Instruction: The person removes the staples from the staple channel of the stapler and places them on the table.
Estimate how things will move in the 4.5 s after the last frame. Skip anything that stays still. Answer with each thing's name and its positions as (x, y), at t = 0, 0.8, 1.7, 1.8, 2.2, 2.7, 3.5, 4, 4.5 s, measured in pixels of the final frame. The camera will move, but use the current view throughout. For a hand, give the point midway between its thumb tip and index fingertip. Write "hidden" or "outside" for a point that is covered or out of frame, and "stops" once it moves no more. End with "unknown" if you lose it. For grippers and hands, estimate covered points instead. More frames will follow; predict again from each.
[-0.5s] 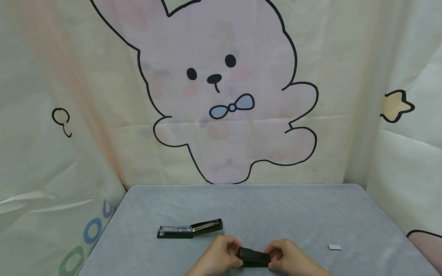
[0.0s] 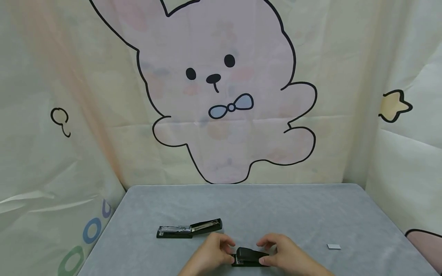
black stapler with orange pusher: (251, 258) (247, 258) (252, 258) (252, 258) (254, 258) (259, 258) (266, 259) stops
right hand: (262, 256) (248, 256) (256, 253) (259, 251) (271, 250) (285, 251) (297, 260) (299, 264) (299, 252)

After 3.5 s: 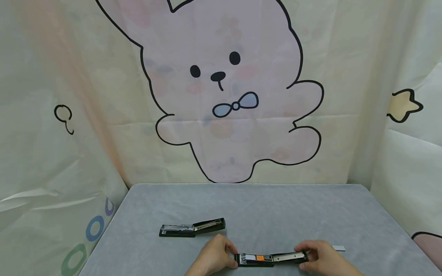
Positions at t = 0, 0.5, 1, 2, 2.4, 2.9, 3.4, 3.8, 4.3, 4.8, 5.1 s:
black stapler with orange pusher: (269, 260) (270, 260) (270, 260) (268, 260) (258, 261) (253, 261) (249, 262) (249, 262) (245, 262) (248, 262) (253, 261)
right hand: (301, 261) (303, 265) (303, 253) (280, 251) (267, 259) (259, 266) (256, 265) (255, 262) (251, 260) (255, 258) (262, 258)

